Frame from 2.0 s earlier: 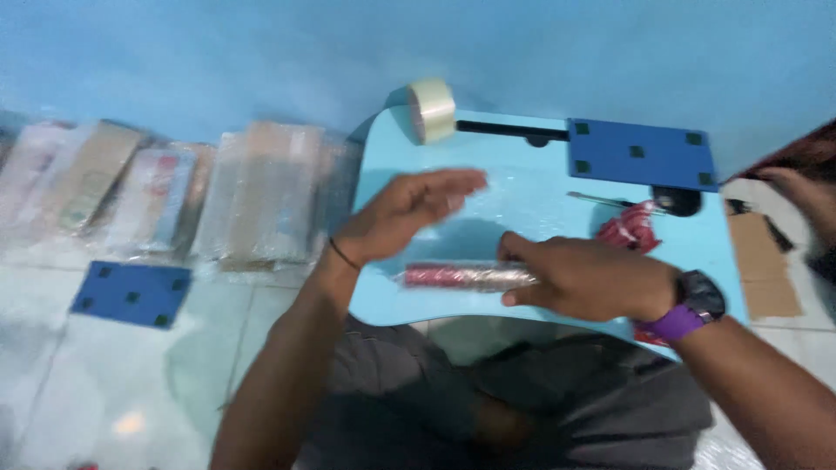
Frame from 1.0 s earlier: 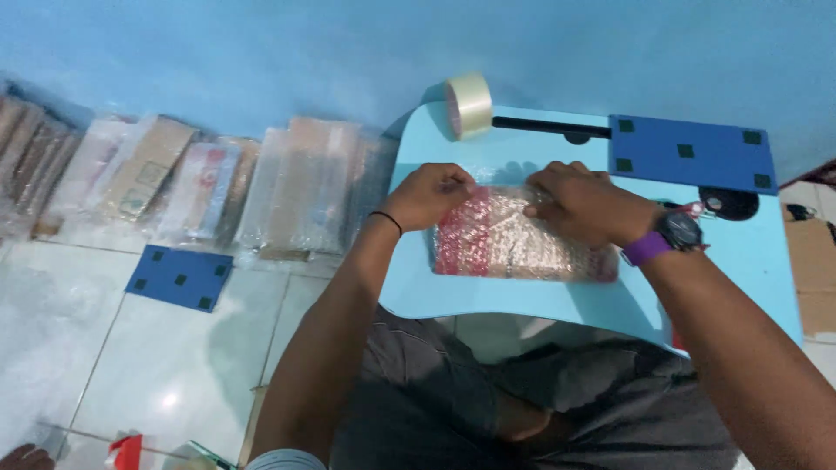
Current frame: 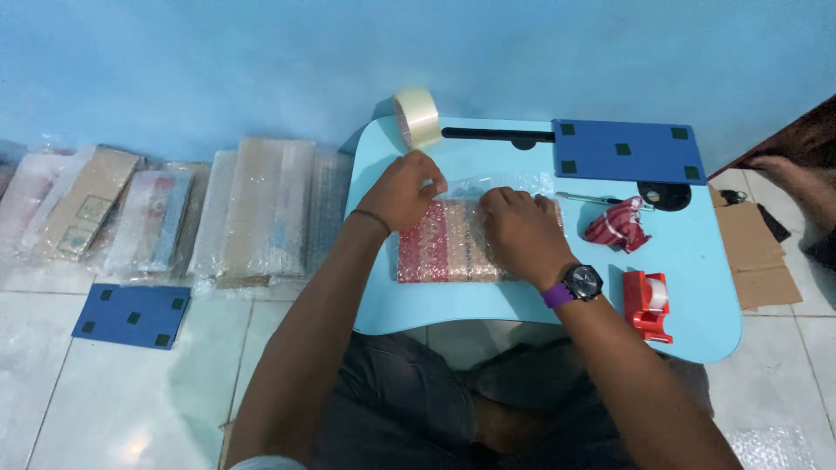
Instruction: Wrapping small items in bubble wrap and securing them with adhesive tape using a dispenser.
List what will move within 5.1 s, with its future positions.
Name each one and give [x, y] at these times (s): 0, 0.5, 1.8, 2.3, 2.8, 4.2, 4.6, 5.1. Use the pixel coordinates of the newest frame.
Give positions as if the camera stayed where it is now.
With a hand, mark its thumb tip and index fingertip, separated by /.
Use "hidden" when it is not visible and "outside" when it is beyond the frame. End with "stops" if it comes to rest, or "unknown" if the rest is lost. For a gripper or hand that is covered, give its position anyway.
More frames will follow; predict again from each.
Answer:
bubble-wrapped red and brown cardboard package: [477, 240] [476, 276] [495, 299] [490, 305] [504, 303] [494, 298] stops
red tape dispenser: [647, 304] [647, 304] [647, 304] [647, 304] [634, 311] [464, 302] stops
left hand: [437, 186]/[442, 185] [422, 253]/[432, 242] [462, 315]/[461, 253] [474, 322]/[464, 252] [470, 320]/[459, 251] [465, 319]/[471, 284] stops
right hand: [490, 219]/[485, 210] [479, 242]/[480, 233] [502, 279]/[531, 233] [503, 313]/[511, 267] [611, 338]/[676, 306] [483, 310]/[489, 315] [519, 303]/[527, 327] [514, 301]/[517, 318]

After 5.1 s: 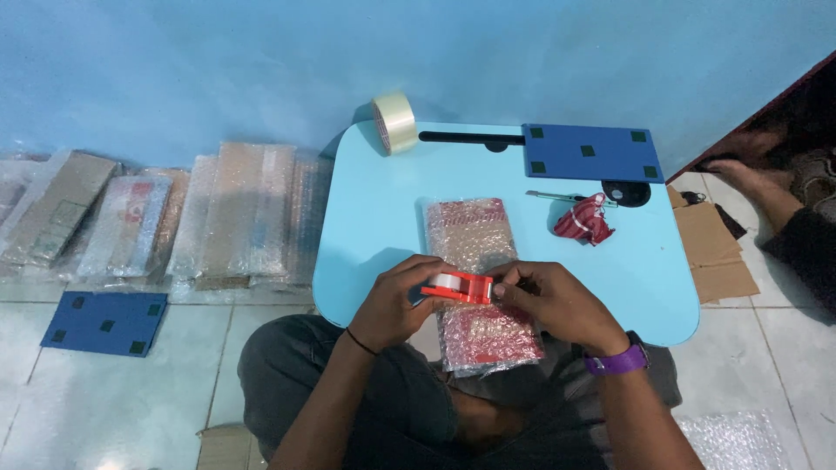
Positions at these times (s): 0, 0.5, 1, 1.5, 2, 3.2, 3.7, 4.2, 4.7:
red tape dispenser: [458, 287] [449, 279] [342, 247] [350, 246] stops
left hand: [451, 304]/[454, 271] [445, 295]/[443, 261] [356, 252]/[340, 230] [472, 347]/[471, 320] [487, 362]/[484, 356] [415, 266]/[409, 272] [420, 268]/[418, 279] [449, 278]/[457, 263] [462, 285]/[448, 239]
right hand: [500, 286]/[503, 303] [497, 285]/[501, 300] [524, 268]/[509, 293] [517, 307]/[494, 335] [514, 326]/[518, 324] [441, 304]/[467, 225] [451, 303]/[481, 225] [484, 281]/[486, 226] [472, 246]/[482, 255]

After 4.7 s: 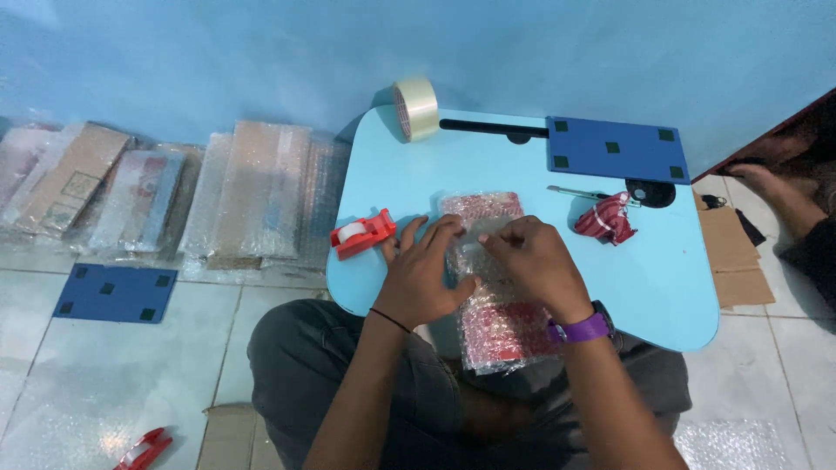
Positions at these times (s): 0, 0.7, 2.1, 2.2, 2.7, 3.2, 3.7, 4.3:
red tape dispenser: [362, 234] [362, 234] [362, 234] [362, 234] [370, 233] [392, 265] [444, 307] [470, 324]
left hand: [475, 280]/[463, 232] [476, 284]/[463, 231] [457, 266]/[461, 234] [458, 266]/[462, 235] [384, 252]/[386, 222] [390, 287]/[388, 245] [448, 335]/[455, 289] [455, 352]/[476, 302]
right hand: [487, 241]/[496, 250] [482, 251]/[492, 268] [482, 270]/[517, 262] [483, 268]/[518, 256] [502, 272]/[491, 253] [482, 299]/[473, 264] [459, 333]/[469, 332] [502, 327]/[521, 346]

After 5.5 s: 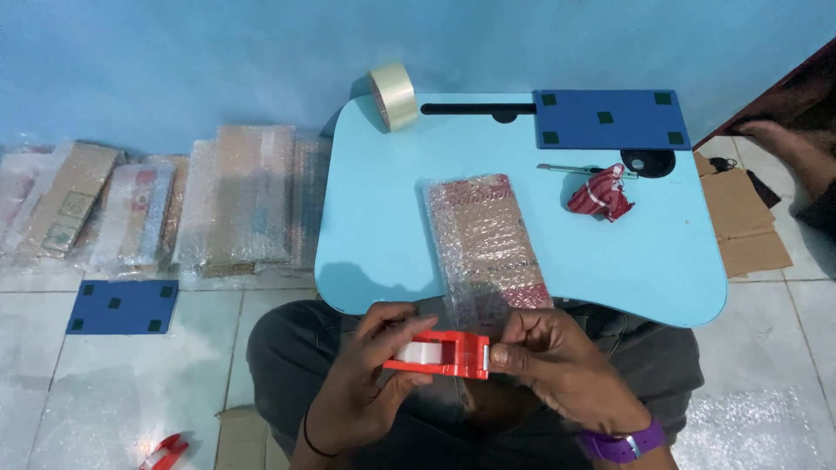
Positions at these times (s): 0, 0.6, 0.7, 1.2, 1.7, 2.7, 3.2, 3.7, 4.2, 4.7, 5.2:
bubble-wrapped red and brown cardboard package: [487, 257] [487, 257] [487, 257] [480, 261] [480, 262] [478, 260] [477, 238] [481, 228] stops
red tape dispenser: [438, 354] [380, 236] [382, 232] [375, 229] [375, 229] [375, 229] [375, 229] [414, 276] [433, 334] [438, 365] [425, 390]
left hand: [429, 374]/[435, 324] [381, 254]/[371, 219] [383, 254]/[370, 217] [479, 357]/[439, 309] [486, 348]/[457, 303] [484, 345]/[458, 297] [409, 298]/[385, 252] [415, 299]/[413, 259] [437, 362]/[434, 313] [437, 401]/[425, 347] [431, 417]/[411, 370]
right hand: [493, 355]/[508, 360] [542, 315]/[536, 322] [529, 307]/[530, 320] [465, 307]/[472, 320] [474, 309]/[484, 310] [505, 294]/[510, 291] [478, 336]/[471, 277] [481, 315]/[474, 273] [450, 345]/[465, 346] [499, 361]/[528, 368] [500, 364]/[516, 369]

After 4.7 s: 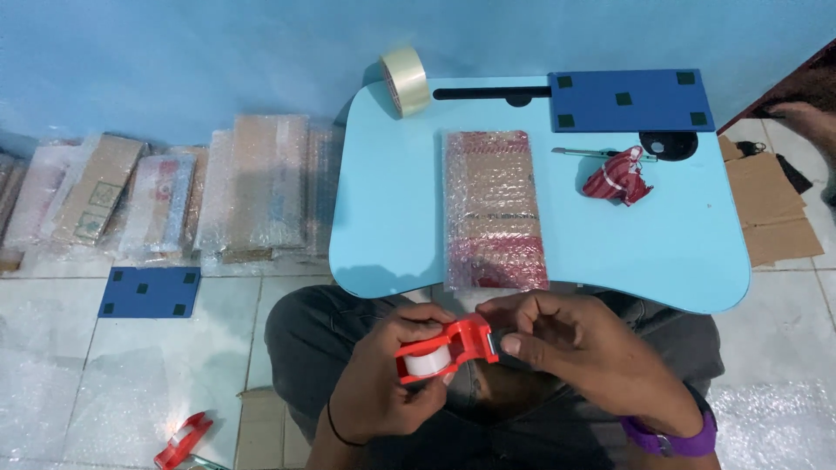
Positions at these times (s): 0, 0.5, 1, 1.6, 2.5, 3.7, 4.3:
bubble-wrapped red and brown cardboard package: [494, 211] [494, 211] [494, 211] [487, 206] [485, 211] [551, 320] [542, 283]
red tape dispenser: [445, 350] [432, 374] [384, 232] stops
left hand: [444, 386]/[431, 331] [437, 401]/[417, 354] [395, 245]/[376, 218] [465, 296]/[455, 256] [470, 302]/[456, 261] [467, 305]/[461, 270] [462, 309]/[445, 272]
right hand: [507, 347]/[537, 354] [509, 350]/[525, 355] [507, 270]/[513, 286] [469, 256]/[480, 264] [495, 260]/[497, 241] [657, 342]/[633, 310] [654, 295]/[645, 259]

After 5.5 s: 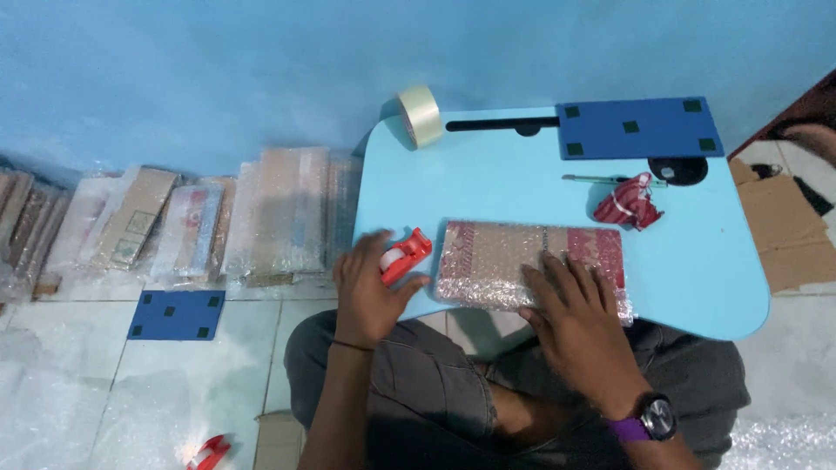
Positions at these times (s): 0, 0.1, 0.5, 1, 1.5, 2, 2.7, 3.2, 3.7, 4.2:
red tape dispenser: [404, 257] [407, 261] [434, 317] [451, 338] [453, 366] [472, 399] [397, 256] [393, 248] stops
left hand: [430, 282]/[393, 236] [416, 275]/[401, 245] [437, 335]/[434, 295] [451, 363]/[446, 323] [460, 395]/[448, 356] [495, 429]/[466, 381] [418, 268]/[393, 247] [520, 389]/[512, 376] [509, 399]/[495, 402] [496, 390]/[486, 390]
right hand: [523, 314]/[528, 269] [522, 314]/[525, 268] [446, 324]/[445, 297] [493, 349]/[499, 353] [543, 368]/[535, 337] [527, 409]/[543, 406] [568, 356]/[556, 384] [543, 376]/[528, 391] [531, 391]/[540, 313] [526, 356]/[524, 357]

